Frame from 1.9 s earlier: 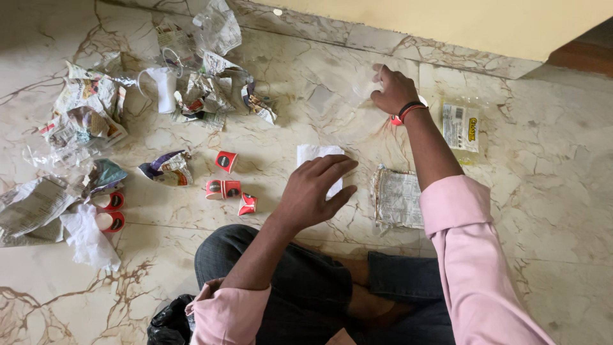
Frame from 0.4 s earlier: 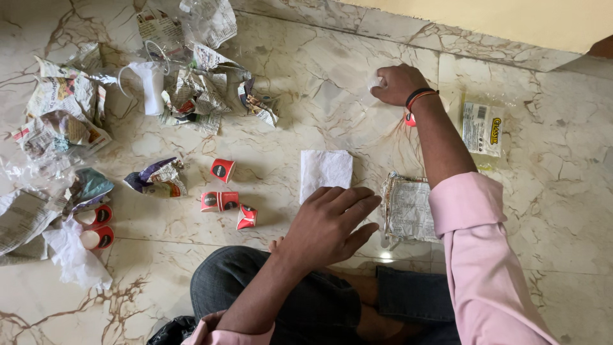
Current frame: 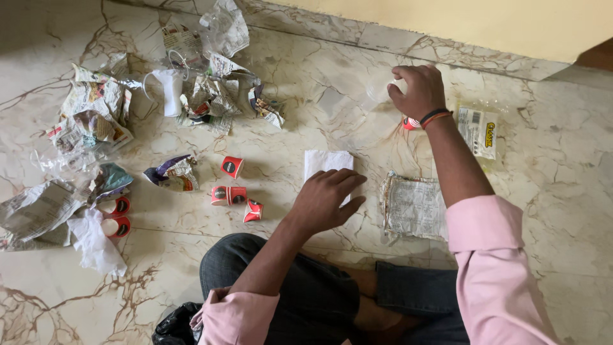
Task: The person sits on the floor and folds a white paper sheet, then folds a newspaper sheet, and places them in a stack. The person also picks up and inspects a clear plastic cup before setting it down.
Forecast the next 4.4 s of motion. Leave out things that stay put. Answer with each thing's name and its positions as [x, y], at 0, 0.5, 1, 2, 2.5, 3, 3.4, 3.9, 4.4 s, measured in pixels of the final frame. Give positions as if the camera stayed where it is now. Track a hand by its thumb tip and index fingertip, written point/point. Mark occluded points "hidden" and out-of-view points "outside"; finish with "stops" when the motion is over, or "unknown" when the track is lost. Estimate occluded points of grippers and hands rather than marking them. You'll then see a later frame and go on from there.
newspaper piece with crossword: [212, 95] [212, 95] [212, 95] [171, 79] [349, 129] [373, 163] [394, 177] [388, 178] [399, 180]
left hand: [363, 198]/[363, 180] [360, 202]/[360, 181] [270, 147]/[260, 132] [178, 81]/[164, 92] [364, 150]/[359, 136] [402, 205]/[406, 176] [385, 177]/[374, 140] [369, 179]/[387, 149] [370, 189]/[389, 172]
right hand: [390, 87]/[394, 75] [394, 198]/[394, 193] [390, 197]/[388, 194] [384, 202]/[383, 198] [378, 205]/[396, 178] [385, 184]/[382, 164] [406, 186]/[387, 177] [369, 219]/[378, 185] [385, 193]/[389, 175]

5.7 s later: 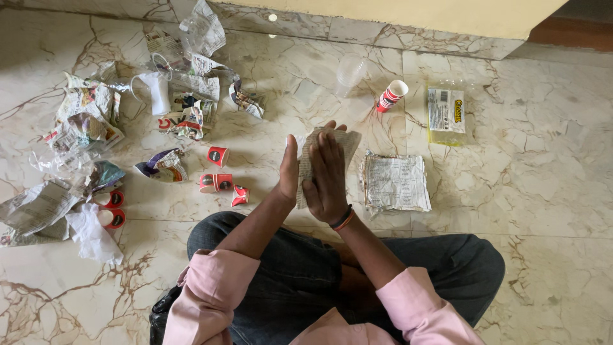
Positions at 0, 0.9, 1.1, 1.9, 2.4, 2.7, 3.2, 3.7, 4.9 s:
newspaper piece with crossword: [324, 156] [315, 144] [329, 142] [325, 148] [314, 156] [315, 161] [306, 166] [320, 152] [348, 171]
left hand: [287, 139]/[331, 126] [299, 139]/[330, 132] [305, 142]/[339, 137] [297, 141]/[326, 138] [290, 138]/[319, 130] [315, 143]/[320, 124] [314, 152]/[321, 131] [359, 172]/[347, 134] [361, 192]/[355, 184]
right hand: [308, 180]/[315, 145] [316, 174]/[322, 136] [335, 146]/[341, 114] [319, 153]/[320, 134] [329, 144]/[333, 120] [323, 145]/[327, 121] [306, 160]/[325, 127] [355, 157]/[339, 127] [391, 159]/[342, 137]

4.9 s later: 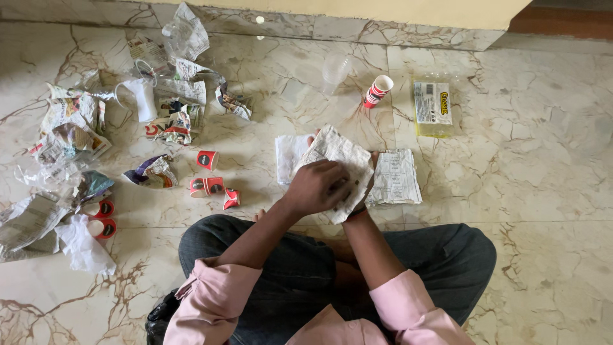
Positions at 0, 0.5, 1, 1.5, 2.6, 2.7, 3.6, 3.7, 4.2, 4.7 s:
newspaper piece with crossword: [336, 168] [368, 164] [423, 138] [433, 147] [422, 156] [416, 151] [415, 172] [407, 168] [405, 169] [417, 161]
left hand: [350, 188]/[343, 180] [370, 201]/[379, 170] [448, 188]/[446, 147] [455, 168]/[440, 167] [459, 176]/[465, 143] [456, 183]/[468, 161] [428, 174]/[425, 146] [433, 177]/[428, 144] [430, 174]/[429, 148] [438, 173]/[429, 141]
right hand: [378, 153]/[328, 134] [406, 151]/[363, 137] [456, 147]/[421, 126] [473, 158]/[432, 122] [450, 158]/[432, 128] [440, 149]/[424, 124] [437, 163]/[410, 140] [430, 163]/[410, 144] [436, 161]/[410, 138] [447, 164]/[421, 137]

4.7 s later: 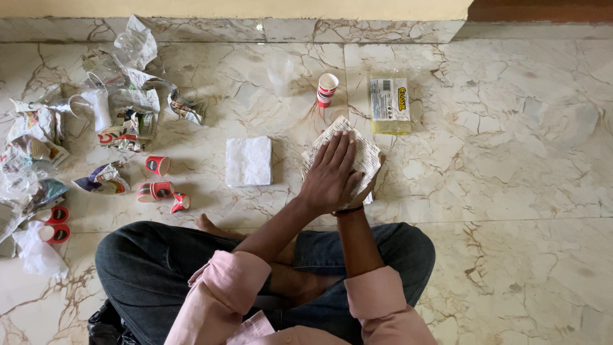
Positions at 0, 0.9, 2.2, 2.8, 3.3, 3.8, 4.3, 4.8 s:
newspaper piece with crossword: [343, 161] [349, 161] [338, 159] [320, 156] [313, 166] [322, 176] [321, 159] [317, 175]
left hand: [358, 173]/[349, 140] [369, 170]/[351, 135] [351, 169]/[332, 141] [361, 175]/[353, 143] [368, 183]/[341, 143] [376, 194]/[352, 152] [360, 165]/[335, 133] [330, 179]/[310, 141]
right hand: [379, 163]/[351, 136] [383, 163]/[357, 131] [372, 158]/[336, 137] [372, 161]/[351, 135] [378, 164]/[345, 135] [388, 166]/[350, 136] [373, 161]/[336, 137] [323, 164]/[318, 163]

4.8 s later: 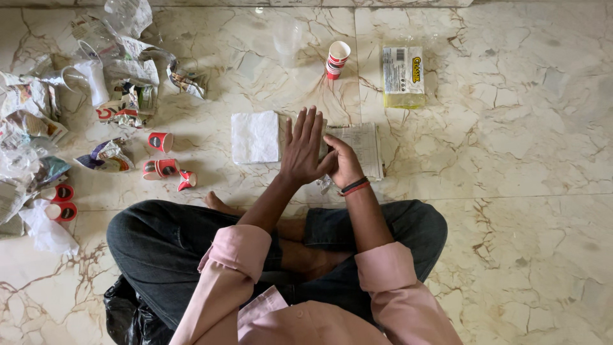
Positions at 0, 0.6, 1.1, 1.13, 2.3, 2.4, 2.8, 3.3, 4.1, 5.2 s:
newspaper piece with crossword: [323, 149] [345, 144] [350, 154] [350, 154] [338, 156] [339, 158] [340, 156] [339, 160] [338, 157] [350, 154]
left hand: [337, 152]/[317, 112] [325, 133]/[327, 135] [334, 156]/[322, 160] [333, 156]/[323, 159] [348, 172]/[333, 139] [347, 174]/[333, 140] [346, 176]/[331, 141] [351, 176]/[331, 140] [345, 175]/[323, 140] [347, 119]/[334, 112]
right hand: [330, 137]/[324, 136] [369, 134]/[366, 131] [376, 144]/[378, 133] [377, 144]/[379, 134] [364, 136]/[352, 138] [375, 136]/[360, 137] [375, 131]/[362, 129] [384, 127]/[364, 122] [371, 124]/[363, 127] [335, 171]/[348, 185]

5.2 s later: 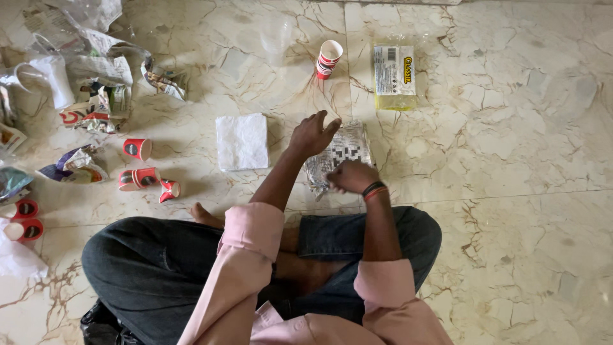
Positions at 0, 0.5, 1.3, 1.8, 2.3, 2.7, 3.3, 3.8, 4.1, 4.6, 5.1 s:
newspaper piece with red lettering: [87, 115] [87, 115] [87, 115] [87, 115] [87, 115] [65, 115] [143, 127] [184, 139] [204, 129] [191, 121] [173, 153]
left hand: [339, 122]/[324, 113] [355, 123]/[336, 123] [341, 145]/[327, 119] [138, 128]/[124, 118] [140, 130]/[125, 113] [139, 131]/[107, 117] [154, 114]/[142, 107] [184, 133]/[174, 111] [195, 127]/[190, 123] [169, 118]/[170, 101] [162, 101]/[158, 115]
right hand: [327, 174]/[339, 188] [310, 196]/[329, 201] [309, 196]/[326, 204] [286, 195]/[303, 204] [261, 201]/[276, 208] [262, 196]/[274, 204] [229, 165]/[233, 152] [210, 125]/[211, 120] [235, 101]/[236, 96] [212, 128]/[220, 112] [200, 155]/[202, 145]

